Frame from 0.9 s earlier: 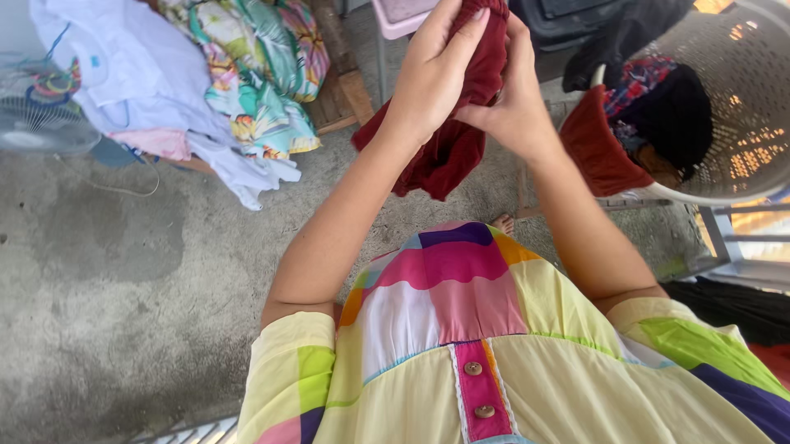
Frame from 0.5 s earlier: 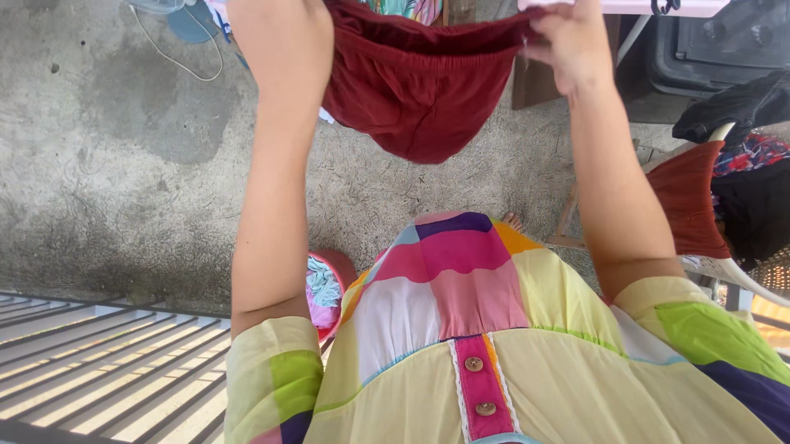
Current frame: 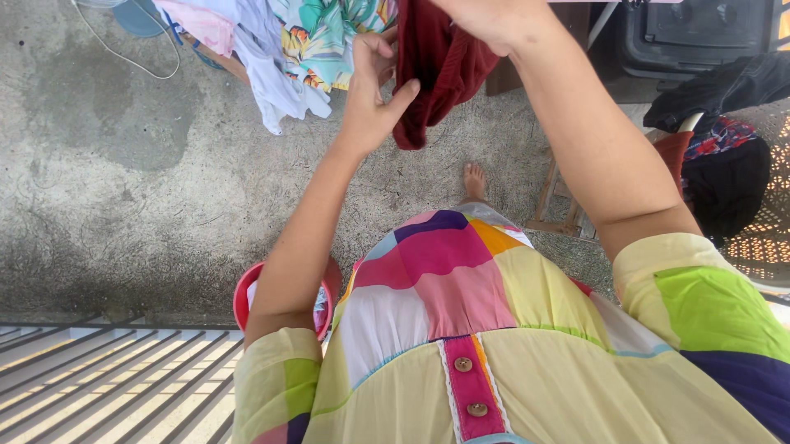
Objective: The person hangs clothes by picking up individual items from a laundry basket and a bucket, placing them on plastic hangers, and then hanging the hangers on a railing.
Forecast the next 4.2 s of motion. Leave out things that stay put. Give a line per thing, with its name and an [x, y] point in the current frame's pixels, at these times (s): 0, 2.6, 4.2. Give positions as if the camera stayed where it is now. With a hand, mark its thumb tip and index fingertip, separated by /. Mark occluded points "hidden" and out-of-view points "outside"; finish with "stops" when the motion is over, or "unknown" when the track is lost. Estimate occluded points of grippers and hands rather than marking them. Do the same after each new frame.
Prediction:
maroon shorts: [442, 62] [331, 63] [544, 83]
black plastic hanger: hidden [416, 13] [605, 42]
left hand: [420, 78]/[391, 50] [308, 3]/outside [492, 15]/outside
right hand: outside/[418, 2] outside [726, 84]/[710, 82]

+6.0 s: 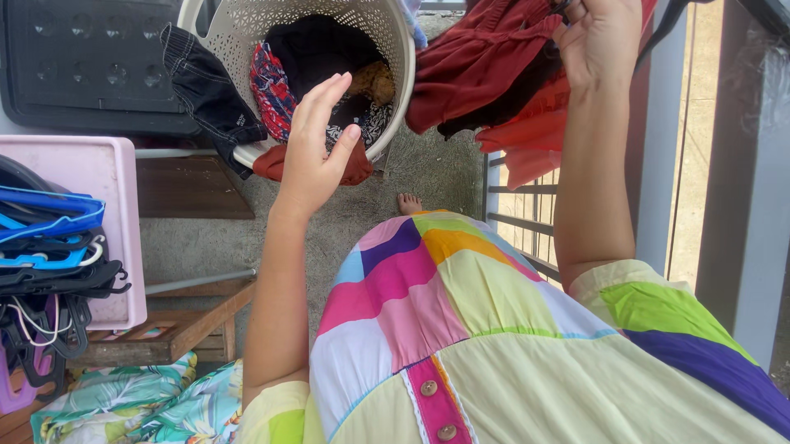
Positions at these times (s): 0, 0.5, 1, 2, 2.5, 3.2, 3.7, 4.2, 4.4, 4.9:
maroon shorts: [484, 62] [498, 45] stops
black plastic hanger: [562, 10] [557, 1] outside stops
small black garment: hidden [344, 104] [356, 108] [317, 69] [279, 141] [271, 112] [346, 153] stops
red and pink floral shorts: hidden hidden hidden hidden hidden hidden hidden [310, 131] [301, 107] [197, 75]
left hand: [354, 130]/[343, 78] [308, 121]/[297, 106] [368, 121]/[373, 110] [279, 93]/[269, 74] [174, 211]/[158, 205] [216, 200]/[209, 182] [255, 182]/[256, 166] [235, 205]/[234, 191] [226, 185]/[226, 172] [230, 87]/[255, 76]
right hand: outside [441, 87]/[456, 46] [386, 104]/[380, 86] [336, 36]/[326, 20] [360, 36]/[355, 39] [295, 131]/[276, 118] [364, 205]/[362, 195] [312, 124]/[310, 115] [298, 88]/[302, 93] [102, 21]/[81, 12]

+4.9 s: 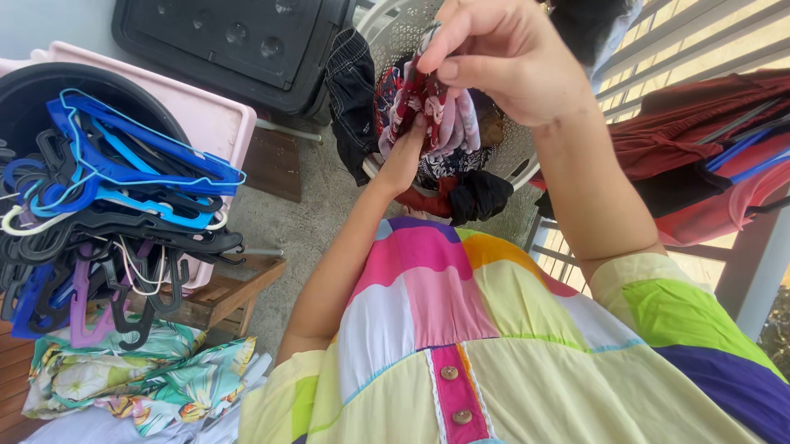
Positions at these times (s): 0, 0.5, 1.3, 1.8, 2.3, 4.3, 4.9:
red and pink floral shorts: [432, 111] [329, 109] [256, 286] [272, 290] [298, 220] [606, 135] [624, 227]
light blue wire hanger: [130, 160] [130, 160] [176, 163] [245, 127] [293, 208] [657, 152] [708, 238]
left hand: [421, 115]/[437, 109] [182, 247]/[175, 252] [264, 345]/[222, 315] [243, 360]/[194, 334] [261, 302]/[202, 257] [466, 205]/[494, 184] [507, 192]/[533, 174]
right hand: [446, 73]/[441, 64] [451, 17]/[431, 16] [144, 179]/[116, 157] [195, 81]/[209, 82] [354, 151]/[348, 178] [787, 113]/[775, 124] outside

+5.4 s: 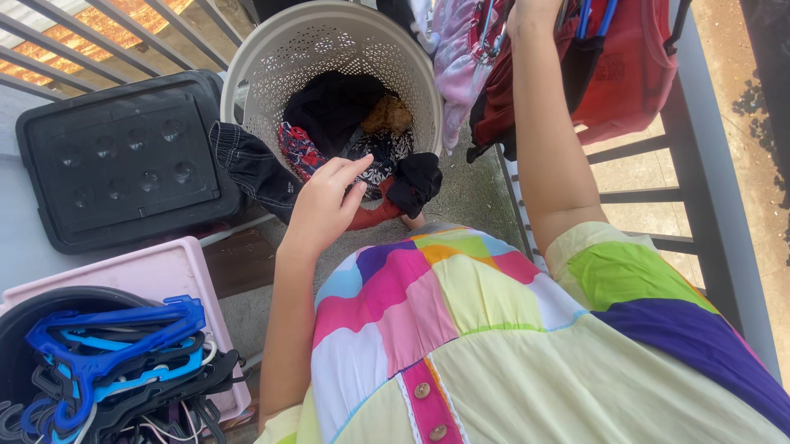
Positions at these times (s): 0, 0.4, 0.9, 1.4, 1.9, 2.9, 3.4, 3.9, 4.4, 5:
red and pink floral shorts: [515, 97] [499, 74] [482, 47] [482, 47] [482, 47] [482, 47] hidden hidden hidden hidden
light blue wire hanger: [544, 63] [520, 36] [495, 8] [495, 8] [495, 8] hidden hidden hidden hidden hidden
navy pleated skirt: [333, 109] [333, 109] [333, 109] [339, 104] [298, 132] outside outside outside outside outside
left hand: [363, 185]/[370, 156] [343, 196]/[346, 170] [324, 212]/[318, 190] [321, 221]/[314, 202] [272, 124]/[253, 116] outside outside outside outside outside

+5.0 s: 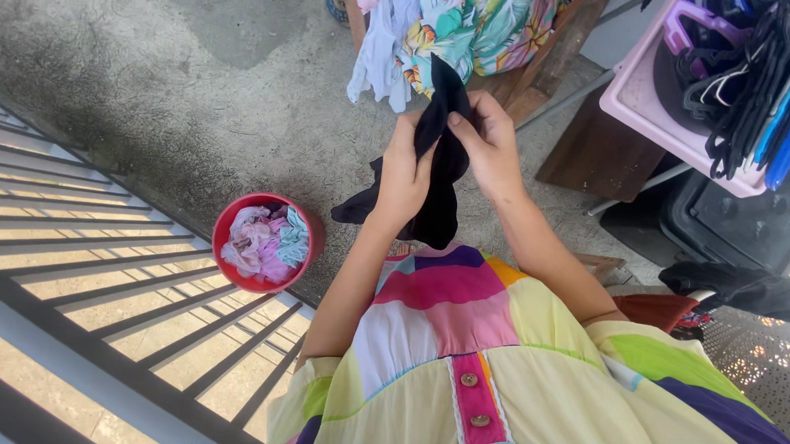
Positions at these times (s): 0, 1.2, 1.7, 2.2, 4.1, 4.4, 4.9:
navy pleated skirt: [434, 160] [467, 223] [482, 234] [520, 215] [565, 57] [555, 63] [471, 130]
blue plastic hanger: hidden hidden hidden hidden [745, 52] [566, 41] [465, 56]
left hand: [432, 140]/[428, 113] [452, 215]/[457, 216] [480, 198]/[476, 188] [518, 192]/[510, 170] [554, 40]/outside [527, 2]/outside [380, 35]/[376, 14]
right hand: [449, 112]/[448, 106] [501, 204]/[496, 194] [517, 204]/[516, 198] [550, 183]/[553, 177] outside [590, 54]/[594, 33] [579, 84]/[576, 75]

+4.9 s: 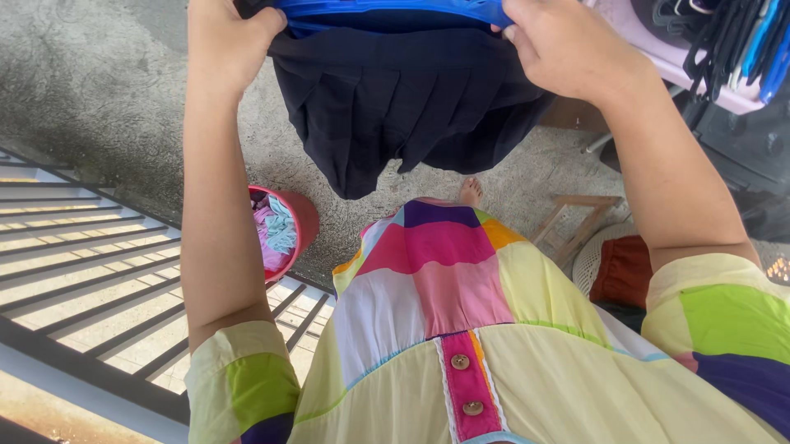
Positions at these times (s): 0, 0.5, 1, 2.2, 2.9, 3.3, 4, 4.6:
navy pleated skirt: [401, 105] [477, 131] [603, 228] outside outside outside outside outside
blue plastic hanger: [395, 12] [518, 85] [652, 168] outside outside outside hidden hidden
right hand: [512, 31]/[508, 21] [598, 135]/[594, 116] [686, 217]/[695, 202] outside outside outside [745, 386]/[768, 391] [725, 365]/[737, 370]

